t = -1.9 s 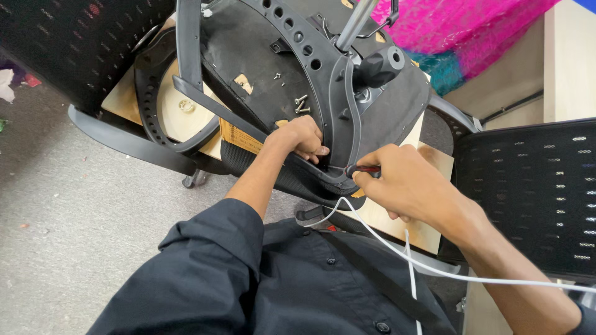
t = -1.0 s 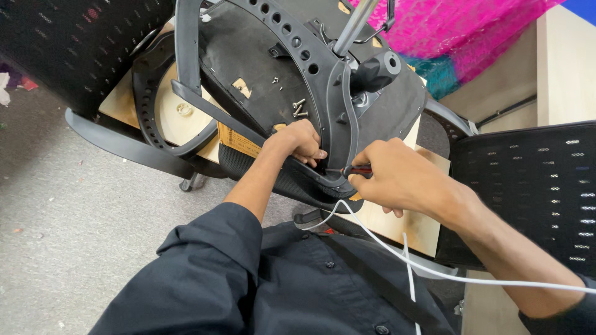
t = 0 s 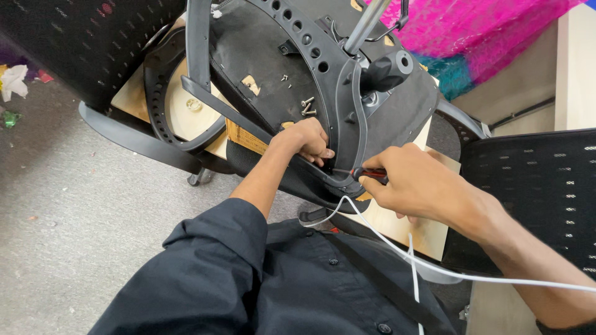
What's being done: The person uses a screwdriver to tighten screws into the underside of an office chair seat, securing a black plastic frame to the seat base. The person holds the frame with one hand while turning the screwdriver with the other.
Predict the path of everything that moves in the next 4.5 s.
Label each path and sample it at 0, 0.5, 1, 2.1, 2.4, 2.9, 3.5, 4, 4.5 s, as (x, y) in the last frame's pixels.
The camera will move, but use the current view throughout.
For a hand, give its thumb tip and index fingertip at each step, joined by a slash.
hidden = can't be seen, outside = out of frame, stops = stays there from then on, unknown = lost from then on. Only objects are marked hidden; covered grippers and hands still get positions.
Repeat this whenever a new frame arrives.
red and black screwdriver: (365, 173) (363, 178) (374, 178) (374, 177) (376, 181) (374, 181) (380, 178) (377, 173) (383, 173)
right hand: (370, 184)/(371, 176) (364, 185)/(373, 190) (368, 179)/(370, 171) (375, 177)/(378, 181) (369, 194)/(369, 171) (376, 199)/(382, 186) (371, 192)/(377, 161) (376, 182)/(379, 174) (387, 178)/(392, 173)

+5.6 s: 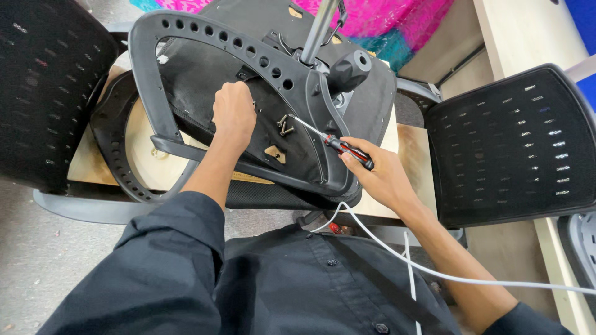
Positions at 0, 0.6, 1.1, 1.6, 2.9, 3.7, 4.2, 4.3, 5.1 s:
red and black screwdriver: (337, 144) (337, 141) (335, 149) (338, 150) (331, 149) (301, 125) (274, 131) (271, 130) (269, 135)
black plastic armrest frame with holes: (298, 93) (298, 93) (298, 93) (298, 93) (323, 102) (329, 99) (330, 99) (329, 98) (333, 101)
small metal screw: hidden hidden (273, 121) (279, 126) (277, 116) (235, 132) (208, 131) (205, 126) (209, 126)
left hand: (246, 101)/(246, 102) (250, 111)/(244, 97) (262, 116)/(262, 117) (271, 122)/(270, 123) (219, 84)/(213, 85) (217, 123)/(221, 138) (226, 123)/(228, 142) (226, 122)/(230, 141) (233, 127)/(232, 144)
right hand: (345, 159)/(344, 141) (344, 156)/(344, 139) (345, 164)/(342, 144) (348, 164)/(342, 145) (351, 157)/(338, 152) (309, 121)/(316, 111) (280, 125)/(288, 121) (278, 124)/(286, 120) (274, 133)/(283, 125)

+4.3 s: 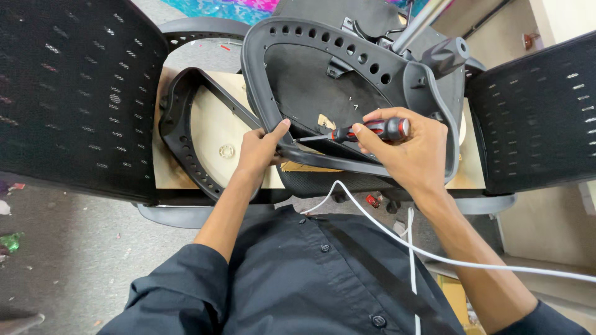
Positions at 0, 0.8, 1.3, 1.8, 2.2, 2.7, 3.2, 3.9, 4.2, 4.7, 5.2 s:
red and black screwdriver: (350, 134) (348, 138) (348, 147) (343, 151) (343, 154) (341, 148) (332, 150) (334, 146) (331, 146) (334, 148) (328, 146)
right hand: (359, 128)/(365, 122) (354, 137)/(362, 127) (350, 160)/(364, 139) (348, 157)/(353, 146) (346, 161)/(363, 152) (350, 164)/(349, 139) (333, 141)/(340, 144) (339, 161)/(343, 138) (336, 136)/(352, 148) (338, 163)/(336, 143) (330, 137)/(340, 137)

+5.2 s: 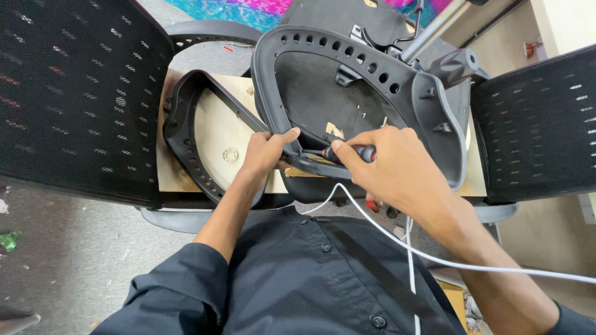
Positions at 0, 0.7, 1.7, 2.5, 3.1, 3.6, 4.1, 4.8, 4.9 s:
right hand: (336, 145)/(345, 144) (342, 150)/(349, 162) (333, 145)/(342, 149) (333, 161)/(333, 144) (342, 174)/(333, 145) (331, 148)/(339, 154) (348, 170)/(335, 135) (329, 155)/(344, 161) (329, 152)/(348, 168)

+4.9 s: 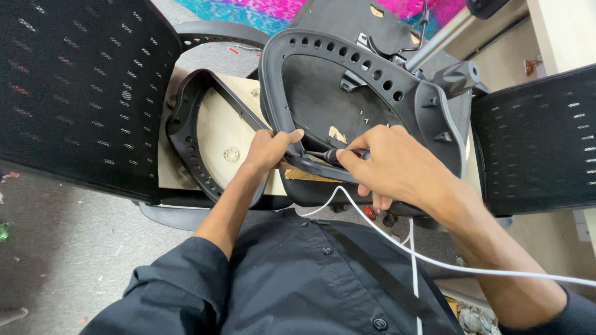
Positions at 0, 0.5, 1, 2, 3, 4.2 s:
right hand: (334, 152)/(352, 170) (335, 172)/(334, 131) (332, 155)/(343, 158) (343, 155)/(349, 158) (334, 139)/(345, 153) (348, 173)/(343, 137)

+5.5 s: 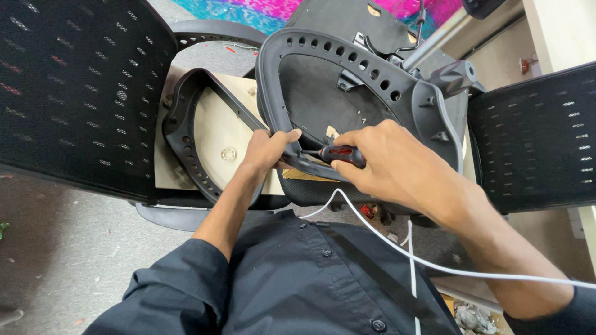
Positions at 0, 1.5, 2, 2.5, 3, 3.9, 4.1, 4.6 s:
right hand: (336, 164)/(332, 145) (330, 148)/(342, 164) (339, 169)/(333, 145) (336, 137)/(354, 157) (343, 172)/(339, 148) (325, 172)/(325, 133) (342, 171)/(332, 146) (327, 155)/(341, 152)

